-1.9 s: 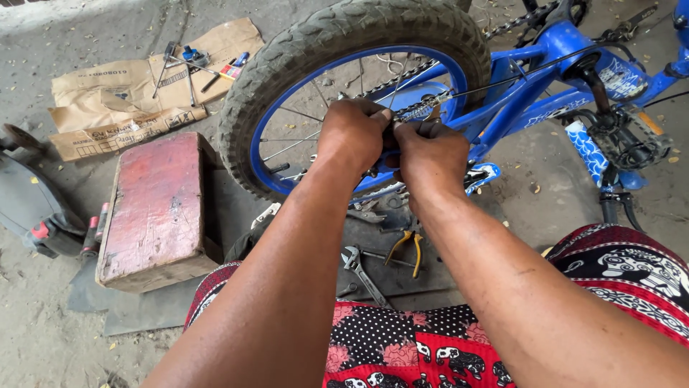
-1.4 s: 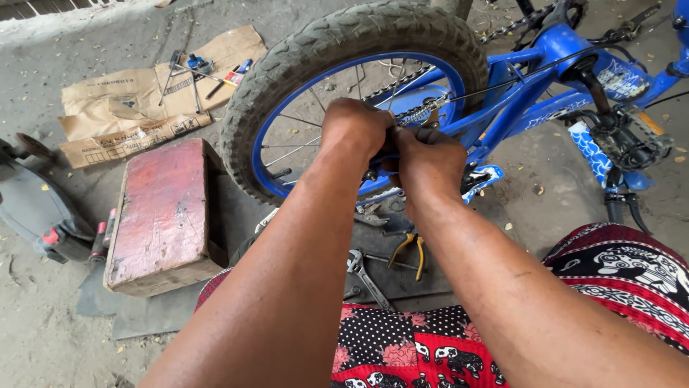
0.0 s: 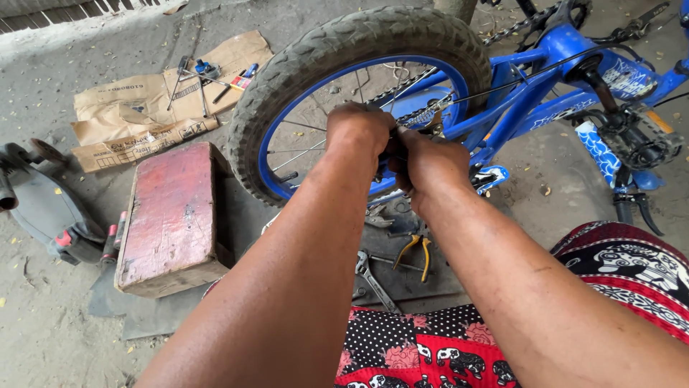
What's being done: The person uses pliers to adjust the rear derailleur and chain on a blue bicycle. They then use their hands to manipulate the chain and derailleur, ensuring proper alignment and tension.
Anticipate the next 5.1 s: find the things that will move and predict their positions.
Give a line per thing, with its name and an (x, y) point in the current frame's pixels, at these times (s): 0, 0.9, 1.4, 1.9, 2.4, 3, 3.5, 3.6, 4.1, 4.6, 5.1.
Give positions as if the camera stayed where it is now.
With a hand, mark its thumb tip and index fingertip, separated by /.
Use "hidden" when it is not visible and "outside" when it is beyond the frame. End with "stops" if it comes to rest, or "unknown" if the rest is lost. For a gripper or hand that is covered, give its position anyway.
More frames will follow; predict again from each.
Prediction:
left hand: (384, 125)/(383, 125) (395, 115)/(391, 129) (389, 124)/(383, 137) (391, 127)/(386, 141) (396, 118)/(386, 134) (393, 119)/(388, 130) (389, 129)/(384, 134) (391, 118)/(390, 133) (392, 115)/(393, 129) (386, 132)/(385, 146) (387, 141)/(383, 134)

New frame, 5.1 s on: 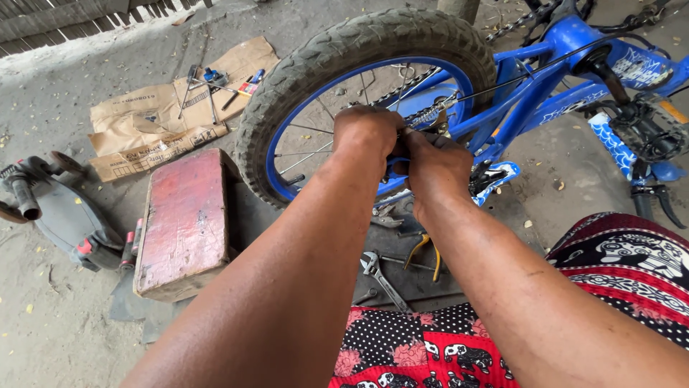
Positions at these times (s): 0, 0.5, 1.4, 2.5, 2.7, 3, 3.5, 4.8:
left hand: (391, 141)/(386, 134) (400, 122)/(398, 137) (401, 120)/(395, 132) (401, 115)/(391, 107) (404, 117)/(392, 116) (404, 118)/(392, 117) (402, 117)/(394, 116) (399, 121)/(386, 112)

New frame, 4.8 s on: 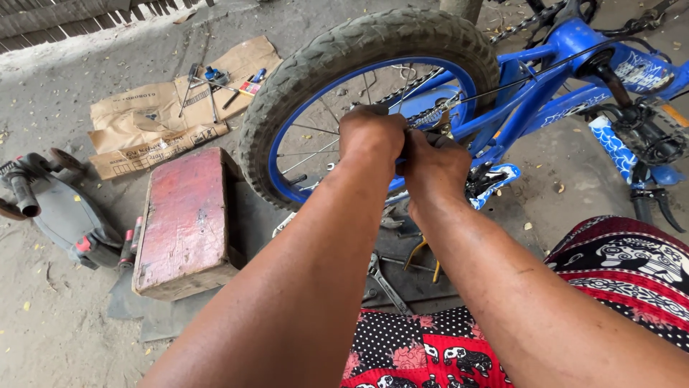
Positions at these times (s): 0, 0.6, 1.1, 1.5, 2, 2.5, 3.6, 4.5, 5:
left hand: (400, 123)/(387, 114) (393, 127)/(389, 138) (401, 118)/(385, 117) (402, 122)/(392, 128) (402, 120)/(392, 129) (400, 123)/(392, 136) (397, 127)/(394, 132) stops

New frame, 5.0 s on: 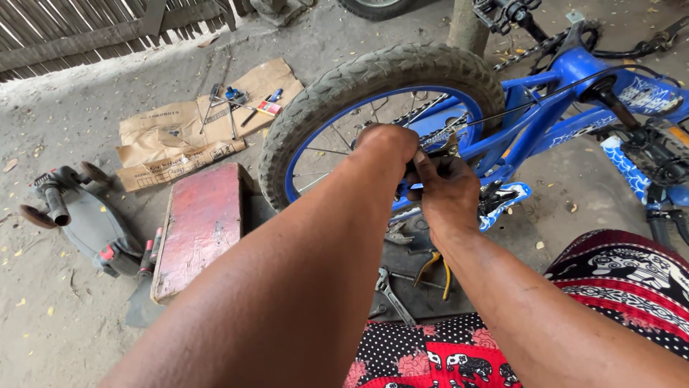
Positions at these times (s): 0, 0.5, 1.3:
left hand: (409, 138)/(405, 149) (407, 143)/(404, 153) (403, 157)/(395, 151)
right hand: (418, 152)/(419, 165) (415, 154)/(417, 169) (431, 143)/(419, 138)

